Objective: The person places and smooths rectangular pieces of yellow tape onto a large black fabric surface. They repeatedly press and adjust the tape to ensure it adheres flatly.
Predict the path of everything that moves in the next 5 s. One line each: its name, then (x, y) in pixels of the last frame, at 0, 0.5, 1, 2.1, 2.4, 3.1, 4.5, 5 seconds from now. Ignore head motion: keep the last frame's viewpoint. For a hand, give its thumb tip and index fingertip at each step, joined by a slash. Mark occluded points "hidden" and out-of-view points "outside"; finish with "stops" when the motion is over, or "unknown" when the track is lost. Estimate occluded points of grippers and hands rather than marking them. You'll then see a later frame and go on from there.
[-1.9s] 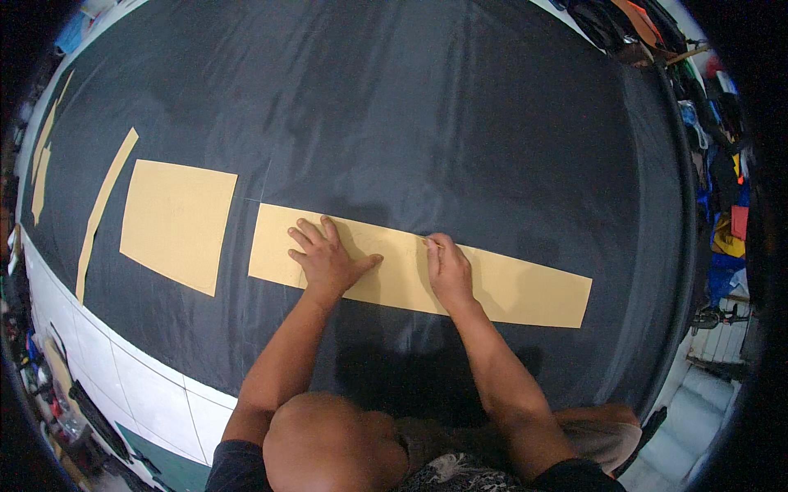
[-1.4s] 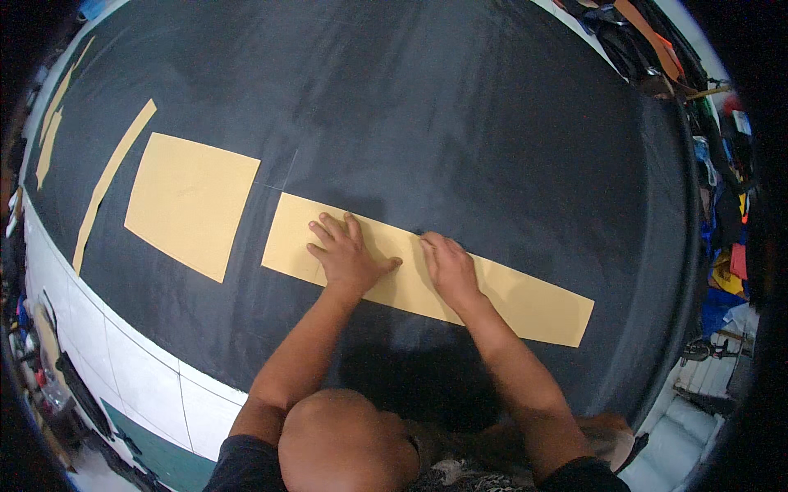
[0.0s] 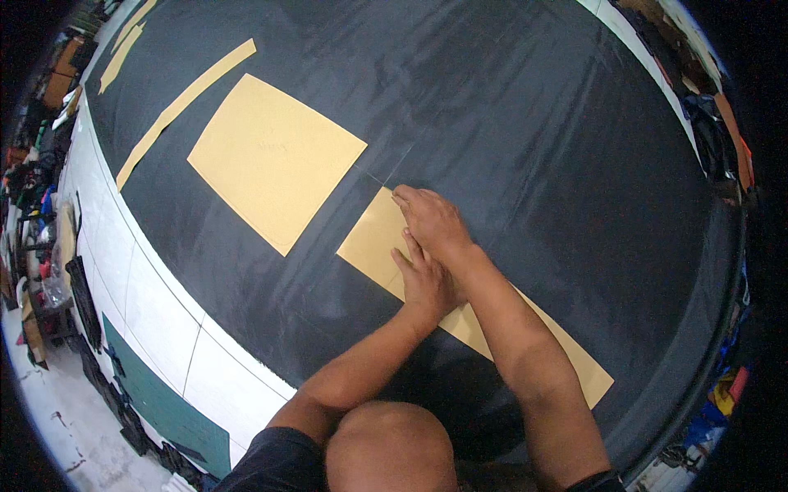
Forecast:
long tapered yellow paper pattern: (491, 315) (491, 315) (503, 328) (546, 245) (543, 241) (516, 215) (513, 236) (506, 227)
left hand: (467, 288)/(441, 233) (470, 292)/(436, 230) (449, 309)/(431, 258) (509, 244)/(527, 217) (511, 212)/(524, 189) (530, 293)/(548, 271) (529, 312)/(542, 283) (527, 314)/(543, 286)
right hand: (399, 204)/(399, 195) (457, 247)/(460, 243) (508, 353)/(515, 336) (706, 359)/(711, 351) (656, 377)/(657, 371) (523, 387)/(525, 380) (593, 365)/(606, 363) (592, 364)/(604, 362)

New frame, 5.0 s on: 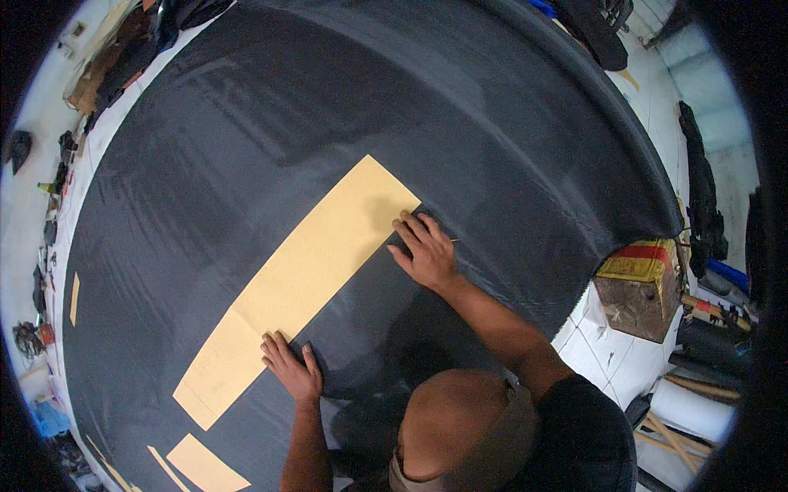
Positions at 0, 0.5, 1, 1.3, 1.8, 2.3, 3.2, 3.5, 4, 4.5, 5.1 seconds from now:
left hand: (305, 347)/(275, 333) (306, 347)/(277, 332) (280, 348)/(255, 340) (286, 347)/(262, 338) (288, 344)/(265, 335) (291, 340)/(266, 331) (289, 345)/(265, 335) (284, 349)/(262, 339) (281, 351)/(258, 342) (276, 351)/(254, 341) (399, 206)/(381, 187)
right hand: (394, 248)/(398, 223) (395, 248)/(399, 222) (403, 240)/(406, 215) (408, 236)/(408, 213) (412, 233)/(410, 210) (415, 228)/(414, 207) (407, 239)/(407, 215) (404, 241)/(404, 216) (398, 245)/(402, 220) (396, 245)/(398, 222) (396, 251)/(398, 227)

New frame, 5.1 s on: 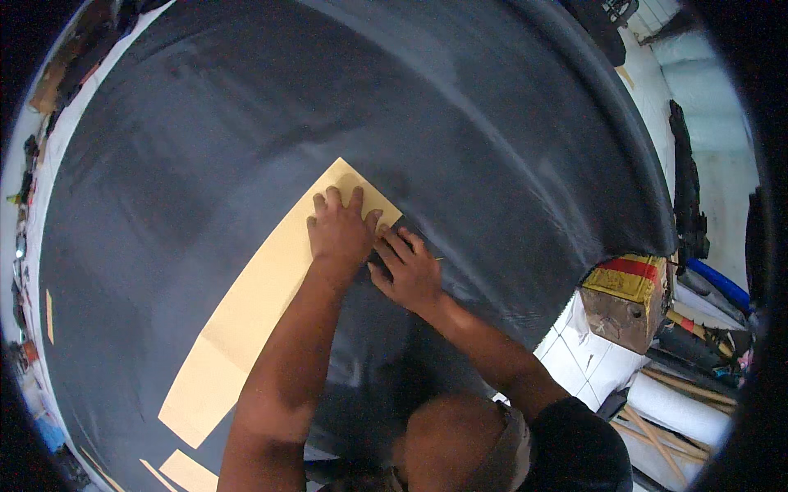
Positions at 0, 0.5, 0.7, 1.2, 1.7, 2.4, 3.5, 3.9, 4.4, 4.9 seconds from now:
thin gold marking pen: (436, 260) (433, 220) (428, 213) (425, 220) (386, 193) (376, 180) (363, 158) (385, 175) (410, 194) (397, 213)
left hand: (376, 215)/(356, 192) (382, 224)/(350, 182) (383, 224)/(347, 176) (382, 223)/(347, 176) (383, 222)/(348, 176) (383, 222)/(348, 176) (383, 222)/(348, 176) (384, 223)/(347, 175) (383, 223)/(347, 175) (372, 233)/(341, 196)
right hand: (374, 265)/(376, 239) (443, 205)/(430, 209) (427, 217)/(422, 212) (422, 226)/(422, 216) (388, 198)/(384, 190) (374, 188)/(369, 179) (357, 160)/(354, 157) (371, 176)/(371, 172) (416, 199)/(408, 186) (401, 215)/(390, 202)

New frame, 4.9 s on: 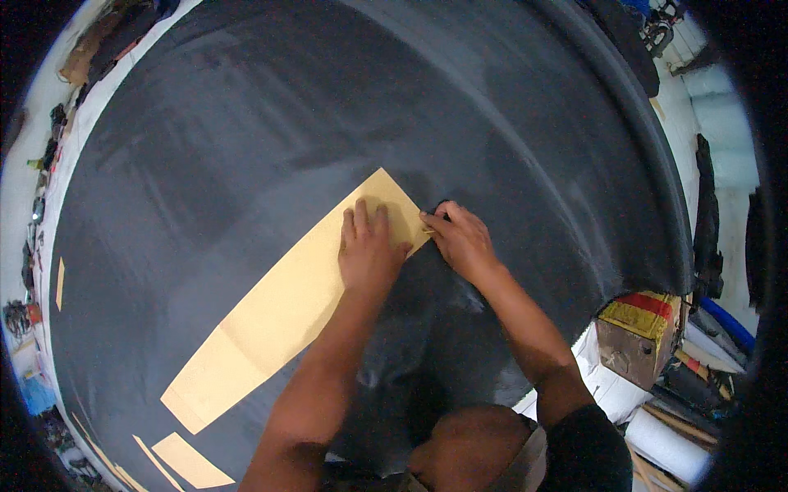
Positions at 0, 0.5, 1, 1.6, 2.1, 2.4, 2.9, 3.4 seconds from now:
long tapered yellow paper pattern: (248, 341) (248, 349) (231, 364) (233, 361) (235, 359) (245, 347) (237, 353) (237, 353)
thin gold marking pen: (430, 229) (436, 224) (445, 209) (456, 195) (455, 196) (450, 201) (435, 208) (399, 158)
left hand: (403, 246)/(376, 206) (315, 324)/(274, 302) (294, 335)/(266, 318) (298, 330)/(270, 310) (299, 328)/(270, 308) unknown
right hand: (434, 231)/(424, 218) (441, 225)/(431, 210) (444, 211)/(438, 194) (454, 197)/(450, 181) (454, 196)/(449, 181) (448, 204)/(442, 190) (436, 217)/(433, 199) (390, 151)/(388, 161)

